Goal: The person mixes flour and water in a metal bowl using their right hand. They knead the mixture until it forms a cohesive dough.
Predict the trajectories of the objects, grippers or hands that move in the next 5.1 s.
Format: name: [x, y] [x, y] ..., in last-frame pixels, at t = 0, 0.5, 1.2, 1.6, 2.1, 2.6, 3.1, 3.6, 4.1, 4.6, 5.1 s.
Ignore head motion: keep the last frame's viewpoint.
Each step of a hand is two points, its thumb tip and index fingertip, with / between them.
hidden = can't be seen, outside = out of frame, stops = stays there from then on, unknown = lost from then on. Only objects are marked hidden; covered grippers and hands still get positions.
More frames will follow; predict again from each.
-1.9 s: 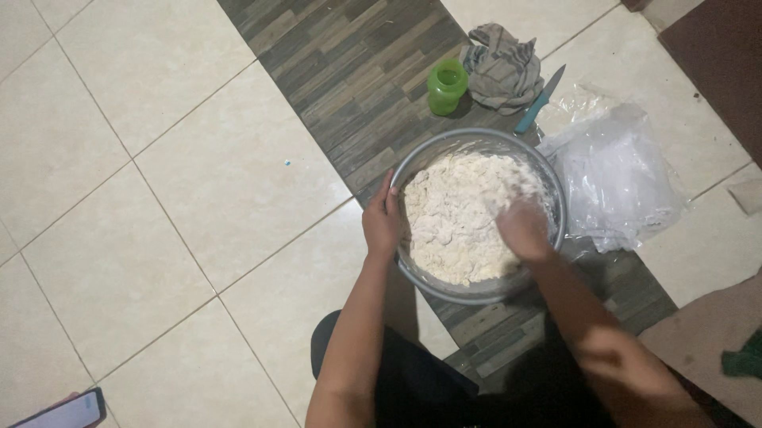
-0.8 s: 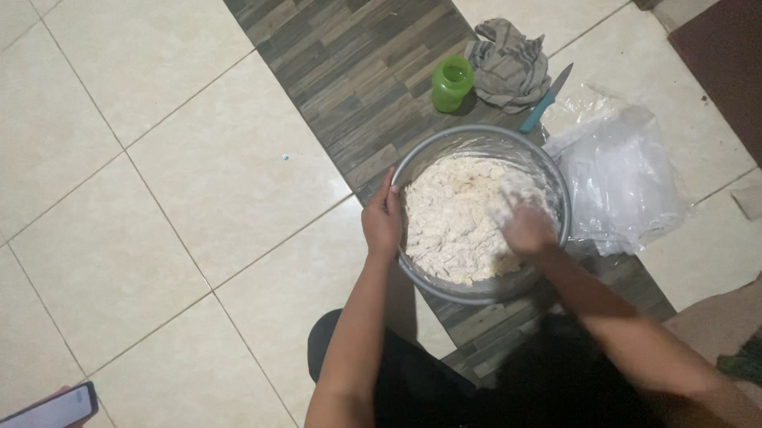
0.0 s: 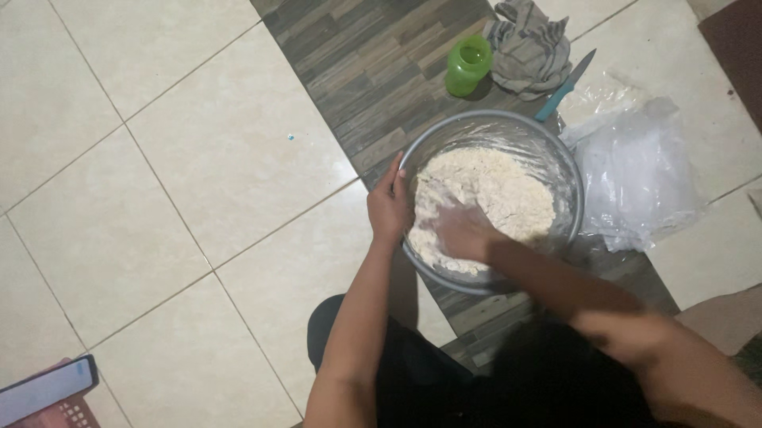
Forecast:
crumbly pale yellow dough: [483, 207] [479, 204] [479, 203] [480, 204] [482, 195] [479, 197] [480, 199] [481, 196] stops
right hand: [439, 243]/[424, 226] [464, 167]/[471, 168] [497, 187]/[505, 176] [468, 242]/[438, 219] [446, 203]/[448, 182] [490, 185]/[490, 159] [449, 160]/[461, 145] [485, 184]/[467, 156] [465, 266]/[451, 233] [466, 263]/[453, 225] [479, 164]/[498, 149]

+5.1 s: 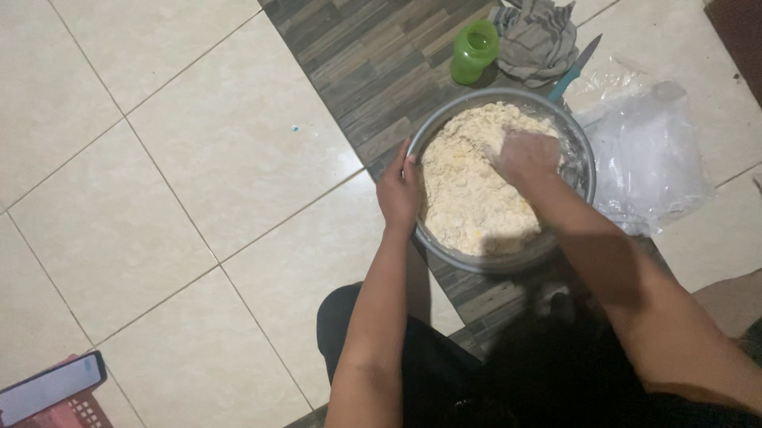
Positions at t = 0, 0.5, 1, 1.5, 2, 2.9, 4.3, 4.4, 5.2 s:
gray metal mixing bowl: [500, 180] [502, 178] [502, 171] [490, 173] [487, 167] [492, 182] [491, 183] [490, 179] [488, 190]
crumbly pale yellow dough: [487, 180] [493, 174] [492, 169] [481, 173] [478, 167] [481, 186] [477, 191] stops
left hand: [412, 155]/[407, 136] [416, 157]/[410, 138] [414, 156]/[407, 137] [409, 135]/[406, 116] [393, 163]/[391, 154] [408, 142]/[408, 129] [413, 136]/[412, 126] [413, 138]/[412, 128] [396, 200]/[387, 191]
right hand: [485, 151]/[505, 135] [470, 232]/[461, 212] [485, 172]/[506, 169] [493, 177]/[492, 154] [490, 169]/[485, 143] [495, 182]/[517, 164] [517, 153]/[535, 145] [516, 140]/[525, 144] [501, 177]/[522, 174]

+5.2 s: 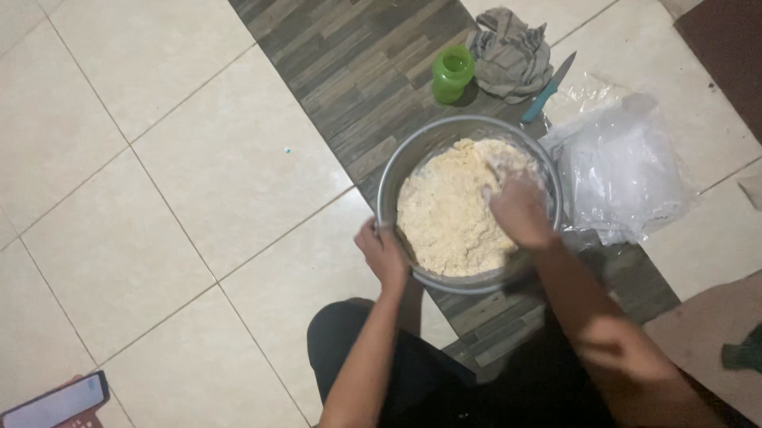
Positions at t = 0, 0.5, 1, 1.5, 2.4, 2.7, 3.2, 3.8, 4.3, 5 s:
gray metal mixing bowl: [469, 203] [477, 191] [469, 202] [476, 191] [481, 198] [484, 191] [482, 193] [486, 187] [480, 192] [479, 184]
crumbly pale yellow dough: [462, 208] [466, 204] [467, 203] [466, 199] [471, 201] [471, 199] [483, 199] [480, 203] [470, 200] [470, 197]
left hand: [381, 214]/[373, 206] [397, 153]/[397, 137] [391, 234]/[382, 228] [387, 168]/[385, 156] [385, 165]/[386, 166] [394, 160]/[392, 153] [396, 172]/[389, 169] [401, 205]/[395, 204] [388, 201]/[383, 197] [386, 174]/[387, 170]
right hand: [483, 191]/[504, 188] [441, 151]/[453, 148] [452, 210]/[453, 191] [440, 144]/[458, 147] [483, 148]/[498, 142] [452, 136]/[469, 134] [429, 210]/[437, 202] [484, 175]/[469, 156] [483, 160]/[487, 143] [426, 161]/[432, 155]

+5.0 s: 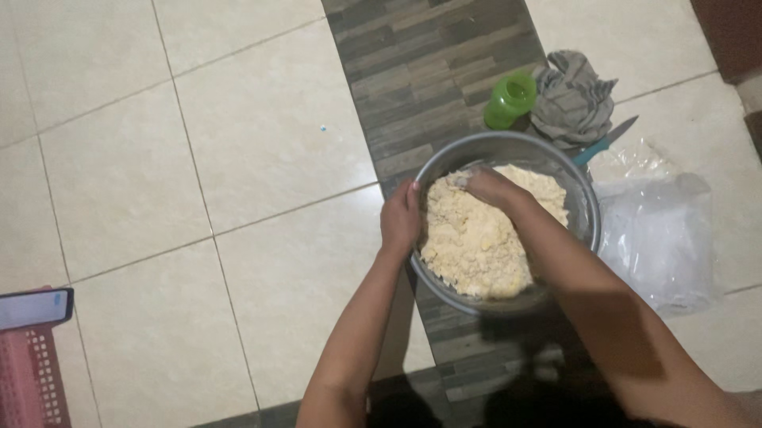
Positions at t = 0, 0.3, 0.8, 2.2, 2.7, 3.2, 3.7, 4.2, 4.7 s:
left hand: [413, 186]/[415, 182] [404, 214]/[405, 213] [412, 184]/[414, 185] [425, 164]/[425, 158] [396, 233]/[391, 223] [436, 169]/[430, 164] [406, 213]/[405, 205] [441, 163]/[446, 143] [412, 226]/[400, 208]
right hand: [453, 185]/[461, 181] [457, 233]/[457, 212] [501, 180]/[508, 179] [440, 180]/[450, 182] [476, 223]/[481, 205] [446, 203]/[454, 204] [483, 251]/[479, 236] [443, 185]/[462, 186] [479, 260]/[482, 241]

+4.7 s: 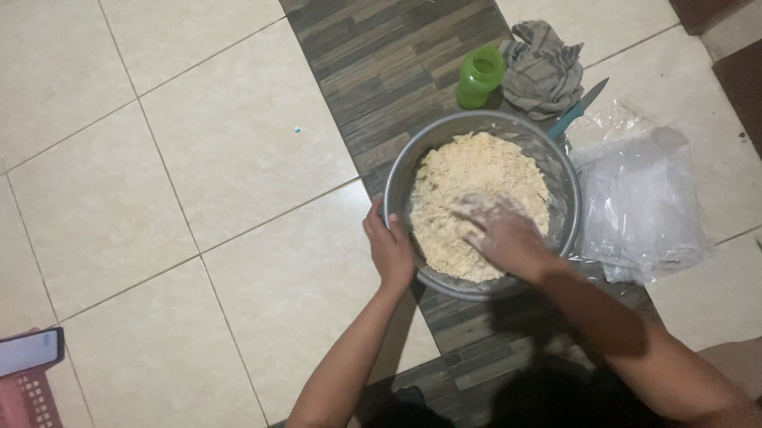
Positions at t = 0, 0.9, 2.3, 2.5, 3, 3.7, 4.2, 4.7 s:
gray metal mixing bowl: [482, 204] [485, 193] [486, 179] [485, 186] [483, 182] [481, 182] stops
crumbly pale yellow dough: [477, 203] [478, 195] [472, 191] [471, 204] [470, 194] [470, 188] [472, 182] [472, 188]
left hand: [392, 209]/[378, 193] [391, 211]/[381, 204] [392, 166]/[389, 158] [391, 168]/[385, 162] stops
right hand: [463, 235]/[466, 217] [445, 228]/[451, 214] [483, 131]/[479, 132] [425, 166]/[436, 155] [470, 198]/[446, 174] [517, 196]/[507, 171] [438, 216]/[411, 202] [453, 202]/[479, 173]

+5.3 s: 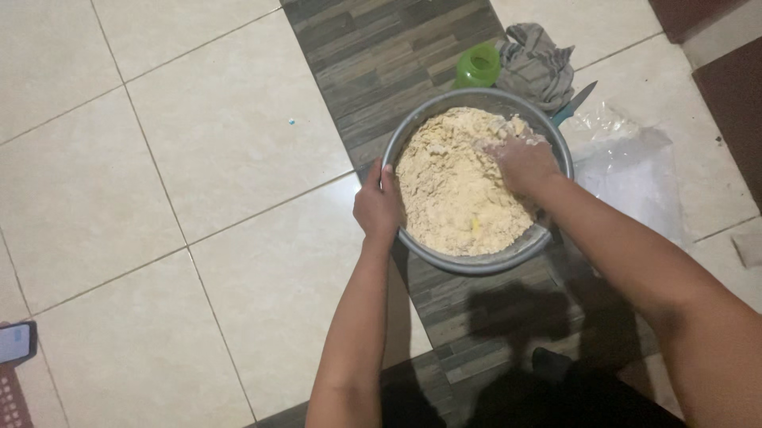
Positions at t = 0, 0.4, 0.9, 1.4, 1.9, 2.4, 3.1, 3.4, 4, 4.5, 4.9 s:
gray metal mixing bowl: [477, 180] [478, 172] [480, 170] [478, 175] [477, 170] [478, 163] [475, 173] [478, 178] [478, 173] [475, 178] [473, 179]
left hand: [388, 163]/[383, 155] [387, 156]/[379, 144] [388, 157]/[382, 148] [389, 157]/[383, 146] [389, 153]/[382, 143] [389, 148]/[382, 136] [386, 147]/[382, 136] [388, 143]/[385, 131] [392, 142]/[390, 126] [389, 143]/[385, 131] [390, 147]/[388, 133]
right hand: [503, 170]/[484, 146] [434, 227]/[413, 195] [493, 162]/[491, 152] [461, 239]/[443, 210] [447, 241]/[442, 204] [483, 160]/[498, 160] [505, 174]/[492, 146] [438, 158]/[440, 135] [484, 143]/[493, 129] [425, 215]/[429, 174] [489, 140]/[502, 129]

